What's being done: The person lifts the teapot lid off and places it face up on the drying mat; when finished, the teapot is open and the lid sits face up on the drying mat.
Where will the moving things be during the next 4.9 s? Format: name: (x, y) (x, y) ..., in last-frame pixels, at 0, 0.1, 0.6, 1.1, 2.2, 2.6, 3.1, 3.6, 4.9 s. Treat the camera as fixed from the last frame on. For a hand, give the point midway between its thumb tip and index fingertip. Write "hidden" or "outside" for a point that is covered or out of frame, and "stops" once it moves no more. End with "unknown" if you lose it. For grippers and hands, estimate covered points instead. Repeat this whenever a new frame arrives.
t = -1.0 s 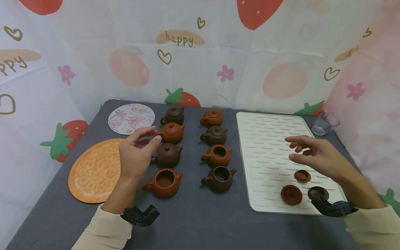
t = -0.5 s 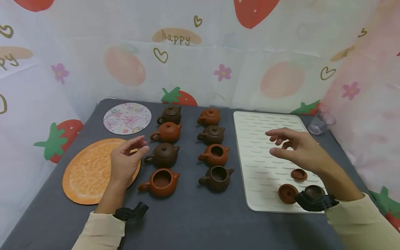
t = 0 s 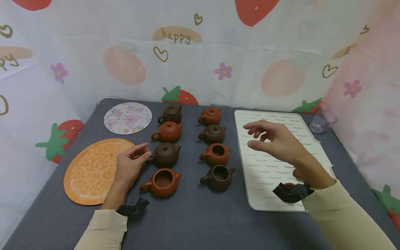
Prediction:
dark brown teapot lid: (166, 149) (166, 149) (166, 149) (166, 149) (162, 150) (163, 150) (163, 146) (165, 144) (196, 137)
right hand: (241, 135) (236, 134) (204, 132) (182, 137) (163, 146) (163, 145) (166, 143) (166, 135) (193, 136)

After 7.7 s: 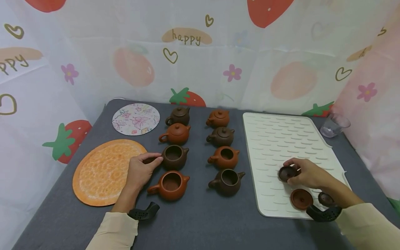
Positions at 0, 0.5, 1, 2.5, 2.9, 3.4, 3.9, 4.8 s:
left hand: (163, 154) (163, 154) (163, 154) (198, 120) (208, 122) (207, 128) (210, 133) (211, 134)
right hand: (276, 171) (277, 172) (276, 170) (252, 124) (234, 122) (223, 126) stops

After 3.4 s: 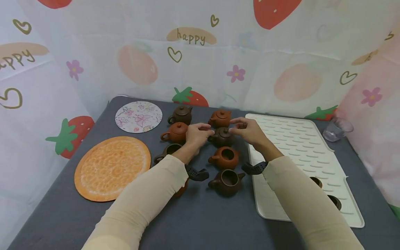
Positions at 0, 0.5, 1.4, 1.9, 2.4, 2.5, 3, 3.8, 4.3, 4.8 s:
small dark brown teapot lid: (223, 132) (223, 132) (224, 130) (228, 129) (233, 128) (236, 129) (249, 130) (283, 136) (297, 143) (307, 152)
right hand: (225, 127) (221, 131) (222, 129) (225, 124) (228, 125) (230, 126) (242, 130) (273, 135) (286, 142) (295, 150)

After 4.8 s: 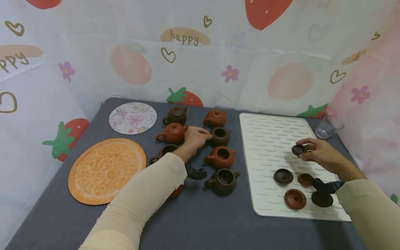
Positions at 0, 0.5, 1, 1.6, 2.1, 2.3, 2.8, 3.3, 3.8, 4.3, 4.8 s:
small dark brown teapot lid: (299, 150) (302, 157) (305, 161) stops
left hand: (208, 134) (208, 134) (208, 134) (208, 134) (209, 134) (209, 131) (206, 118) (185, 109) (165, 113) (162, 122) (164, 130)
right hand: (288, 148) (290, 156) (294, 160) (293, 160) (294, 155) (296, 151) (295, 143) (287, 135) (276, 132) (262, 128) (242, 121)

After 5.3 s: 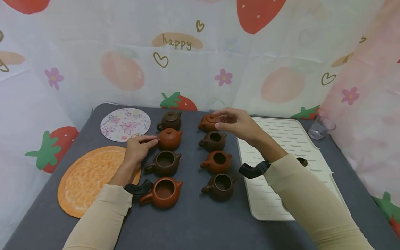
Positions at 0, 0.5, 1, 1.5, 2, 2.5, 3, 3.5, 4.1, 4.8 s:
red clay teapot lid: (169, 134) (169, 134) (169, 134) (168, 134) (168, 134) (171, 129) (174, 126) (178, 125) (192, 123) (223, 127)
right hand: (211, 122) (189, 123) (173, 127) (168, 130) (167, 131) (173, 128) (176, 122) (176, 120) (189, 122) (218, 128)

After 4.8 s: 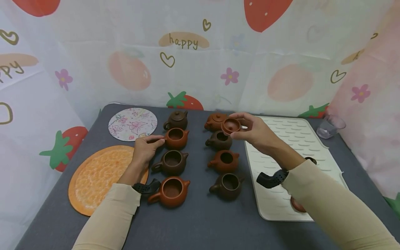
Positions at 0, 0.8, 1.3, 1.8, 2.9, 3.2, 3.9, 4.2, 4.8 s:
red clay teapot lid: (231, 126) (264, 134) (276, 139) (280, 147) (280, 155) stops
left hand: (165, 137) (165, 137) (165, 137) (165, 137) (165, 137) (165, 137) (158, 127) (168, 116) (195, 108)
right hand: (226, 127) (256, 134) (266, 138) (270, 145) (270, 153) (270, 152) (275, 141) (271, 129) (245, 110)

